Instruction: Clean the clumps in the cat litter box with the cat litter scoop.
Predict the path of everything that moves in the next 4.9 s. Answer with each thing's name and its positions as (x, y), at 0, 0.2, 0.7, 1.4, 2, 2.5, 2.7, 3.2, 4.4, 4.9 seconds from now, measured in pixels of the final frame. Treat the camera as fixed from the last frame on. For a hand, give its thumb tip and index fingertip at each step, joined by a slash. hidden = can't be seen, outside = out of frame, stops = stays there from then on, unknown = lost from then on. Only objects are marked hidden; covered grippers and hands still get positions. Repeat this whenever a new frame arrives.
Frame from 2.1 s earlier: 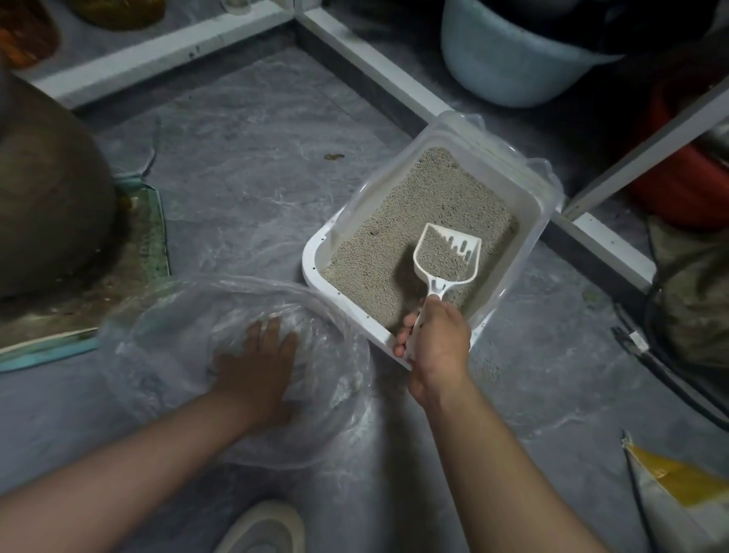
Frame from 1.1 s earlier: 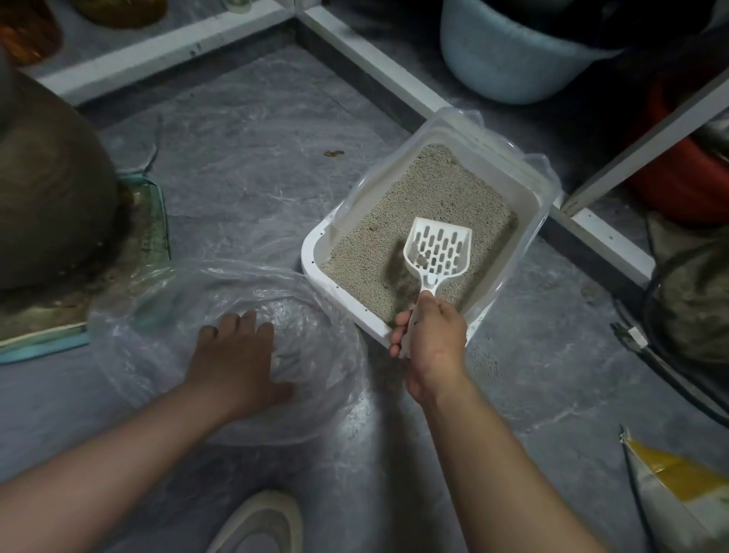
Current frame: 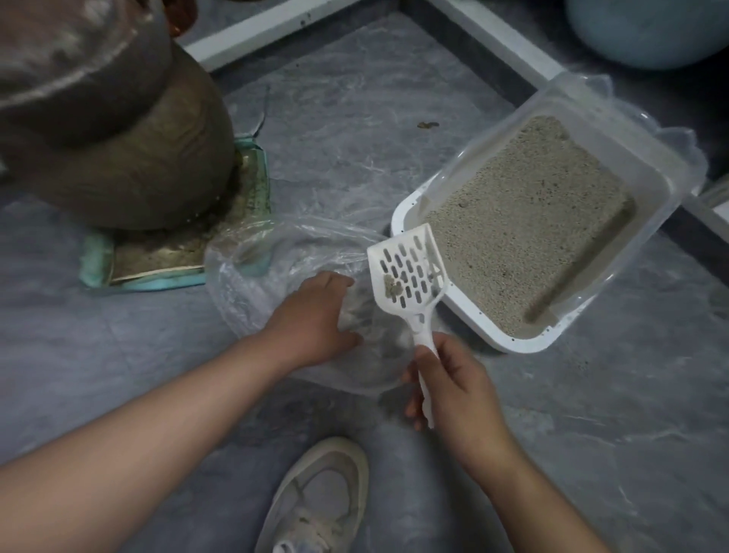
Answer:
white slotted litter scoop: (413, 296) (390, 312) (384, 319) (431, 277) (458, 256) (458, 216) (479, 205) (507, 166) (513, 230) (521, 278)
left hand: (362, 339)/(351, 279) (347, 349)/(336, 292) (344, 350)/(337, 295) (363, 344)/(350, 292) (411, 297)/(405, 226) (389, 304)/(393, 242) (387, 301)/(392, 242) (386, 288)/(391, 240) (396, 285)/(406, 221) (414, 317)/(428, 249)
right hand: (422, 349)/(410, 354) (403, 361)/(393, 355) (401, 360)/(399, 359) (439, 330)/(425, 341) (466, 259)/(447, 251) (453, 221)/(438, 210) (469, 211)/(455, 203) (498, 172)/(484, 166) (499, 258)/(490, 269) (508, 310)/(496, 322)

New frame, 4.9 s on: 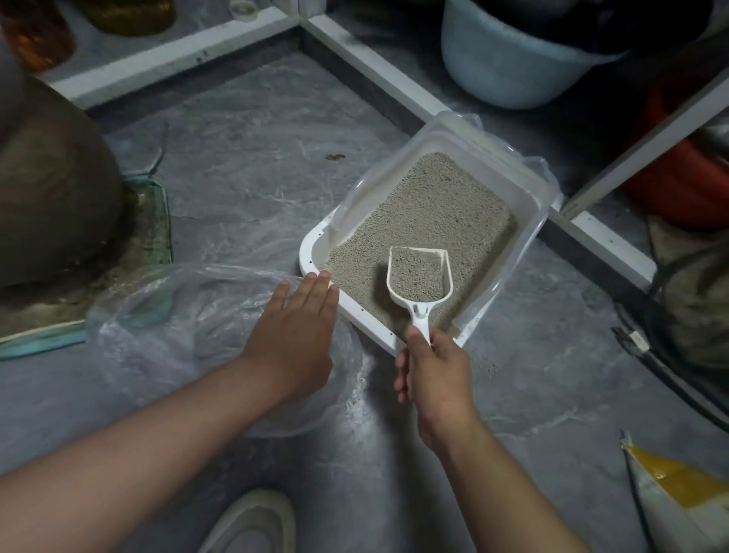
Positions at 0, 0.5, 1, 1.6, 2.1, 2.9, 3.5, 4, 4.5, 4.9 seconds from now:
white slotted litter scoop: (419, 296) (432, 297) (426, 295) (426, 300) (404, 291) (310, 343) (311, 342) (330, 320) (396, 326) (395, 312)
clear plastic bag: (222, 347) (222, 347) (222, 347) (222, 347) (225, 346) (216, 345) (216, 336) (206, 336) (193, 331) (193, 331)
left hand: (327, 346)/(334, 277) (323, 347)/(334, 277) (323, 348)/(334, 278) (313, 360)/(320, 297) (291, 380)/(283, 320) (279, 389)/(245, 322) (279, 367)/(236, 306) (289, 362)/(250, 291) (332, 357)/(340, 285) (335, 361)/(347, 300)
right hand: (412, 328)/(402, 341) (418, 327)/(410, 341) (417, 328)/(410, 341) (415, 334)/(407, 342) (400, 337)/(391, 330) (327, 389)/(328, 383) (329, 382)/(333, 365) (345, 378)/(338, 371) (392, 327)/(374, 322) (389, 309)/(374, 296)

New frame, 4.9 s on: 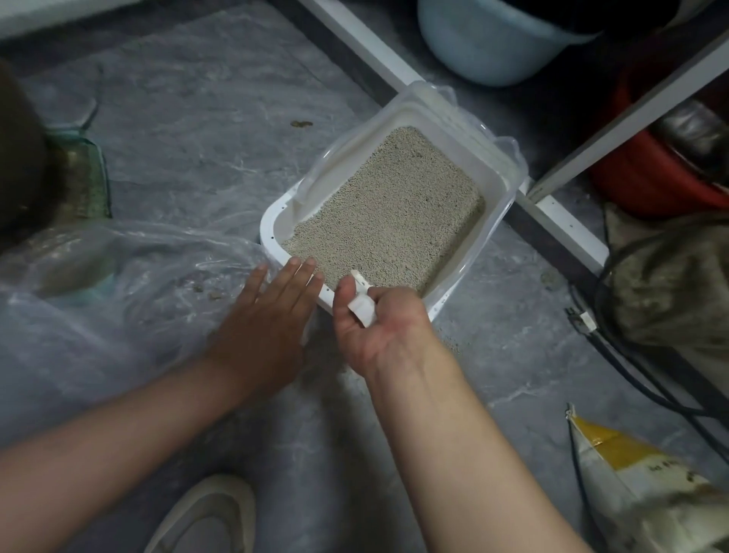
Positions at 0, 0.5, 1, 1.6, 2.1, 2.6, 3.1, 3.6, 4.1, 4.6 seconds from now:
white slotted litter scoop: (361, 292) (369, 279) (401, 237) (433, 203) (425, 225) (405, 251) (416, 268) (410, 263) (419, 266) (419, 272)
left hand: (298, 342)/(312, 279) (289, 346)/(310, 277) (283, 337)/(310, 275) (282, 330)/(311, 274) (283, 333)/(311, 275) (280, 355)/(309, 281) (281, 361)/(308, 281) stops
right hand: (356, 290)/(340, 275) (369, 286)/(364, 273) (403, 246)/(391, 231) (425, 205)/(421, 195) (411, 237)/(399, 239) (396, 273)/(385, 284) (410, 292)/(397, 305) (403, 293)/(390, 308) (412, 294)/(399, 309) (412, 302)/(397, 317)

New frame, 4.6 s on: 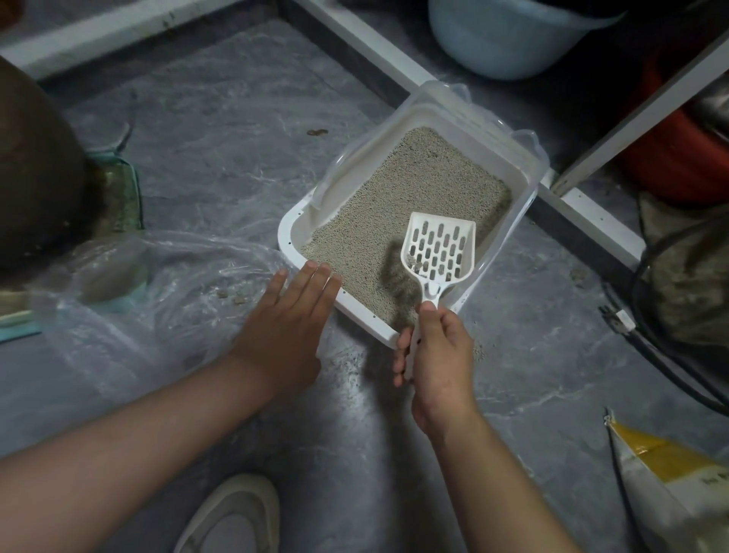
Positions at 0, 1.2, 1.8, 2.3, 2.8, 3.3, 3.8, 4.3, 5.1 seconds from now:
white slotted litter scoop: (435, 271) (254, 315) (348, 256) (429, 292) (391, 284) (347, 265) (359, 261) (379, 289) (381, 199)
clear plastic bag: (165, 316) (183, 331) (176, 332) (167, 312) stops
left hand: (303, 365)/(324, 284) (236, 384)/(200, 319) (257, 352)/(222, 283) (334, 342)/(335, 267) (310, 352)/(327, 274) (319, 342)/(328, 267) (320, 342)/(327, 266) (317, 346)/(325, 268) (310, 336)/(320, 290)
right hand: (428, 301)/(413, 317) (288, 367)/(284, 334) (363, 315)/(364, 327) (458, 282)/(464, 301) (412, 280)/(407, 292) (360, 279)/(349, 292) (367, 278)/(352, 291) (394, 301)/(379, 297) (374, 209)/(360, 207)

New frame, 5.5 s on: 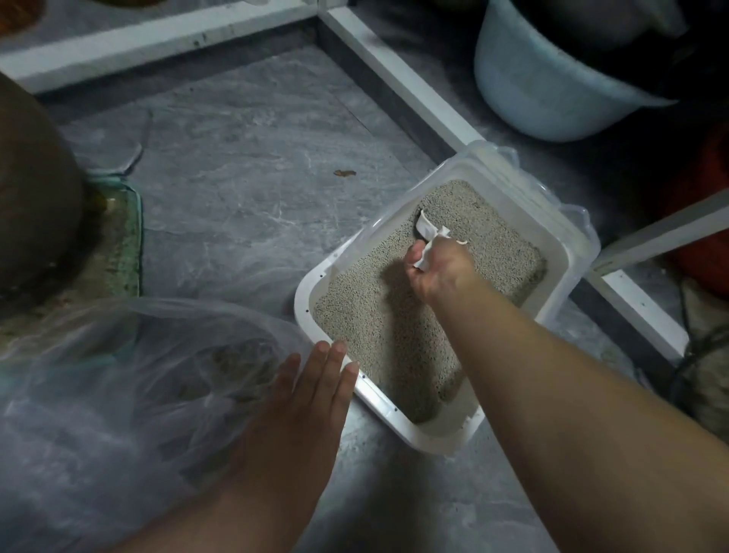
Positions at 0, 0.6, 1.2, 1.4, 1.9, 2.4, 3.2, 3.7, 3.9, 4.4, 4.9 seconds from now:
white slotted litter scoop: (439, 235) (450, 233) (456, 237) (454, 251) (440, 285) (451, 326) (446, 360) (438, 380) (431, 383) (257, 409) (256, 421)
clear plastic bag: (142, 416) (142, 416) (142, 416) (142, 416) (142, 416) (142, 416) (142, 416) (186, 412) (196, 410) (174, 411) (176, 415)
left hand: (323, 420)/(338, 367) (324, 398)/(337, 364) (322, 410)/(336, 368) (320, 416)/(335, 370) (308, 458)/(333, 371) (326, 439)/(353, 352) (323, 445)/(355, 355) (314, 451)/(314, 355) (272, 457)/(257, 367) (208, 483)/(192, 393) (208, 494)/(187, 398)
right hand: (427, 248)/(419, 238) (442, 244)/(428, 249) (448, 258)/(435, 259) (445, 273)/(431, 276) (431, 312)/(418, 328) (443, 353)/(431, 372) (439, 395)/(424, 416) (434, 419)/(417, 438) (430, 428)/(412, 440) (283, 489)/(271, 461) (288, 493)/(286, 433)

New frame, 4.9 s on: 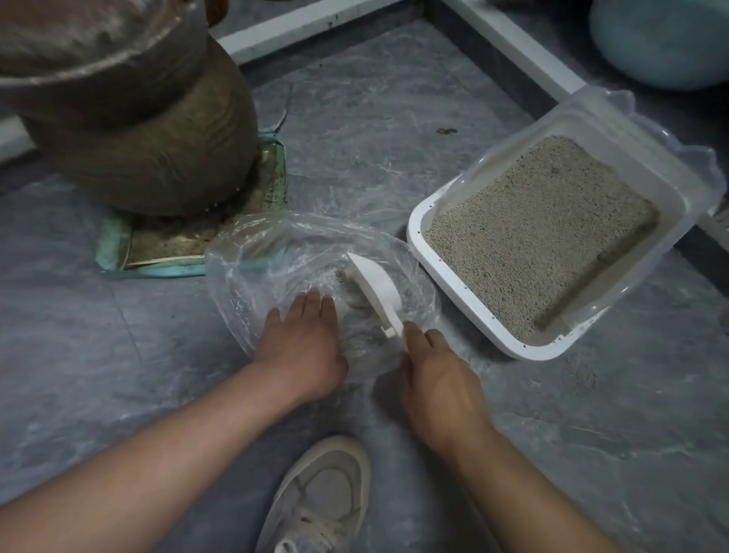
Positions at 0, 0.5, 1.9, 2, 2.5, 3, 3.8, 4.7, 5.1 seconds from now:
white slotted litter scoop: (382, 303) (422, 281) (534, 274) (542, 266) (577, 228) (601, 220) (609, 228) (597, 238) (604, 239)
clear plastic bag: (321, 296) (314, 296) (316, 281) stops
left hand: (343, 355)/(327, 288) (363, 344)/(348, 274) (420, 340)/(444, 268) (416, 341)/(441, 271) (410, 339)/(435, 271) (403, 331)/(434, 272) (400, 336)/(431, 274) (400, 344)/(433, 275) (399, 344)/(430, 274)
right hand: (405, 357)/(402, 317) (427, 345)/(418, 335) (526, 287)/(523, 270) (538, 278)/(530, 260) (576, 243)/(560, 229) (577, 230)/(562, 221) (591, 235)/(567, 241) (580, 238)/(554, 240) (584, 249)/(564, 252)

